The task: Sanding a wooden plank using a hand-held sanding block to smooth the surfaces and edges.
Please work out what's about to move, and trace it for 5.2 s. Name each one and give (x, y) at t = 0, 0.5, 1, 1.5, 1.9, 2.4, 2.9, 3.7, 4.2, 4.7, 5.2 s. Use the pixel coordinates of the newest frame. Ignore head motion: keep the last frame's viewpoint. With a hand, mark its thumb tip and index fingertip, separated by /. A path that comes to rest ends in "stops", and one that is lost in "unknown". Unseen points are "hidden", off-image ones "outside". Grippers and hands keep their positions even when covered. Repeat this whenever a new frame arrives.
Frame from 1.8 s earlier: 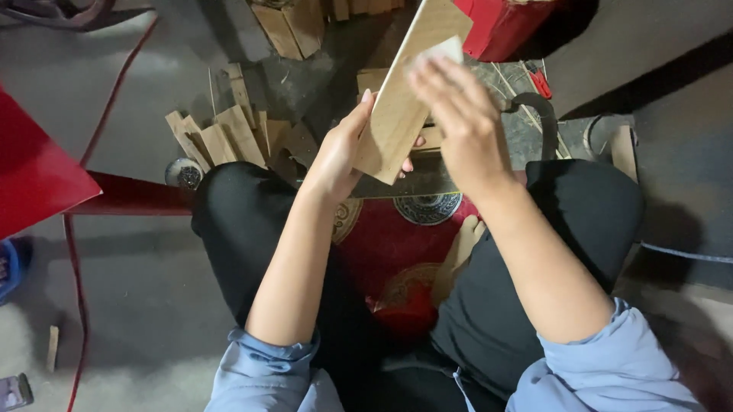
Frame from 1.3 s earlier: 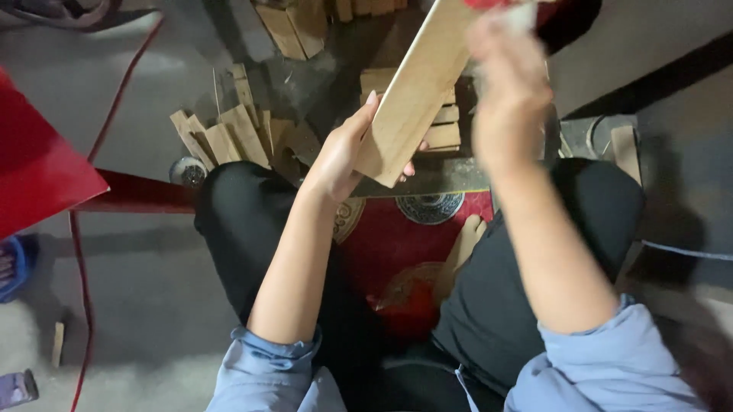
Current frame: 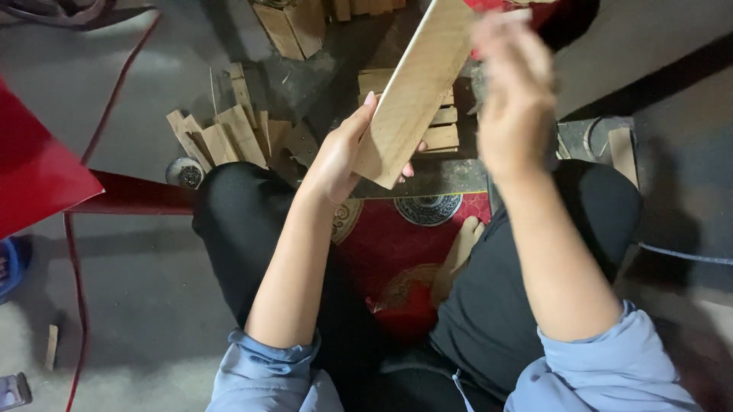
folded sandpaper pad, maroon with white backing: (505, 34) (462, 98) (442, 66) (446, 65) (448, 64) (463, 57) (491, 38) (434, 65) (427, 74) (432, 68) (425, 74)
left hand: (372, 95)/(417, 115) (391, 96)/(401, 87) (373, 91)/(412, 95) (376, 94)/(414, 100) (379, 95)/(412, 96) (377, 95)/(411, 96) (376, 94)/(408, 95) (395, 101)/(424, 103) (391, 101)/(418, 88) (397, 102)/(423, 100) (391, 100)/(411, 84)
right hand: (510, 74)/(485, 25) (470, 71)/(468, 49) (450, 91)/(438, 51) (437, 94)/(425, 62) (448, 104)/(423, 65) (451, 91)/(443, 53) (475, 75)/(469, 40) (435, 97)/(411, 68) (417, 103)/(406, 72) (423, 93)/(415, 59) (420, 104)/(407, 73)

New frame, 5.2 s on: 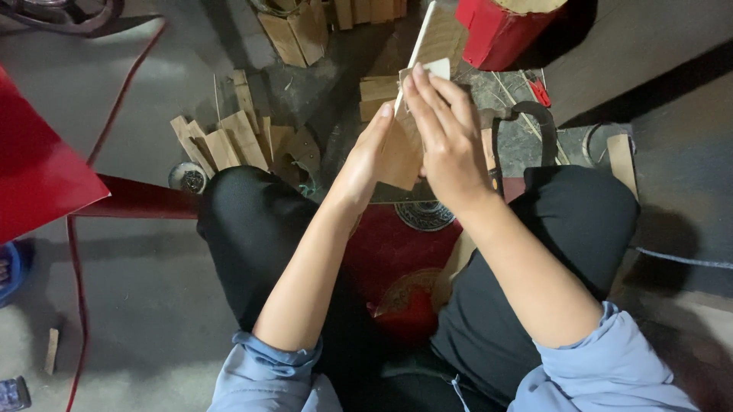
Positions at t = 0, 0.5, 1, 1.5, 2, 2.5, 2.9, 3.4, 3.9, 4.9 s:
light wooden plank: (417, 98) (423, 102) (425, 102) (425, 101) (418, 101) (407, 84) (432, 77) (439, 87) (427, 101) (428, 104)
folded sandpaper pad, maroon with white backing: (426, 81) (435, 77) (437, 73) (437, 75) (428, 78) (501, 57) (489, 90) (482, 105) (506, 50) (456, 72)
left hand: (393, 107)/(412, 91) (398, 109)/(428, 104) (401, 109)/(427, 114) (396, 109)/(427, 114) (389, 104)/(420, 112) (365, 94)/(406, 105) (414, 127)/(421, 106) (428, 137)/(425, 102) (397, 114)/(423, 104) (402, 115)/(427, 100)
right hand: (421, 110)/(409, 81) (422, 108)/(412, 79) (430, 98)/(416, 70) (417, 107)/(416, 77) (413, 114)/(407, 85) (503, 81)/(492, 41) (512, 67)/(500, 61) (508, 79)/(479, 75) (501, 75)/(514, 29) (434, 102)/(430, 64)

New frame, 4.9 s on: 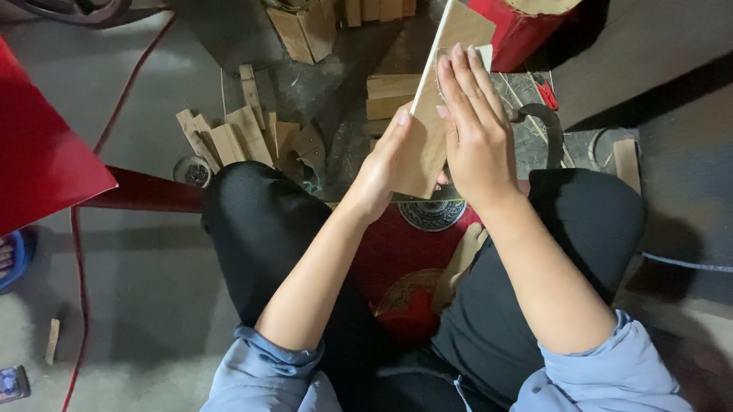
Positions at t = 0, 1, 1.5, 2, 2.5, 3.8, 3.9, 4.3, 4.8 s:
folded sandpaper pad, maroon with white backing: (467, 71) (458, 72) (464, 70) (516, 40) (472, 64) (461, 72) (465, 69) (482, 56) (493, 57)
left hand: (412, 113)/(437, 99) (410, 113)/(434, 100) (412, 114)/(437, 98) (413, 117)/(440, 102) (407, 112)/(434, 100) (410, 111)/(433, 95) (412, 113)/(436, 95) (417, 117)/(443, 115) (413, 116)/(436, 98)
right hand: (444, 101)/(441, 62) (436, 103)/(433, 67) (442, 100)/(438, 64) (492, 73)/(491, 30) (463, 97)/(448, 62) (438, 103)/(434, 67) (444, 100)/(439, 64) (460, 86)/(456, 48) (488, 93)/(471, 49)

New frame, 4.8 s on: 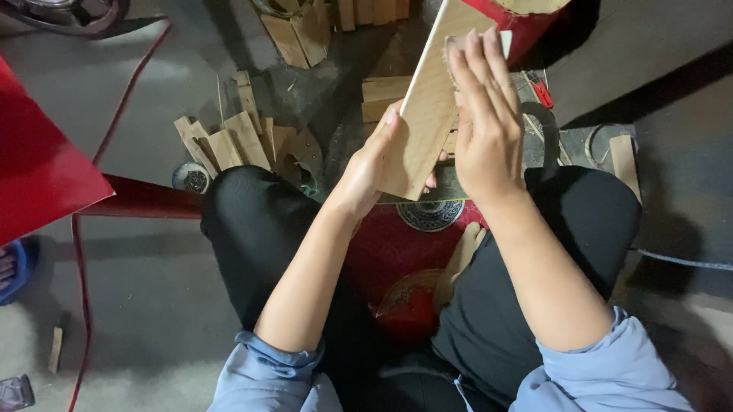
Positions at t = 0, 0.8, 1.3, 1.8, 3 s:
light wooden plank: (432, 101) (413, 87) (448, 76) (413, 92) (433, 115)
folded sandpaper pad, maroon with white backing: (480, 57) (490, 86) (494, 99) (484, 52) (463, 65)
left hand: (401, 118)/(426, 99) (384, 109)/(403, 89) (438, 142)/(433, 95) (387, 115)/(399, 91) (411, 126)/(423, 92)
right hand: (477, 93)/(457, 51) (528, 57)/(530, 20) (511, 75)/(501, 59) (486, 82)/(489, 36) (442, 94)/(439, 56)

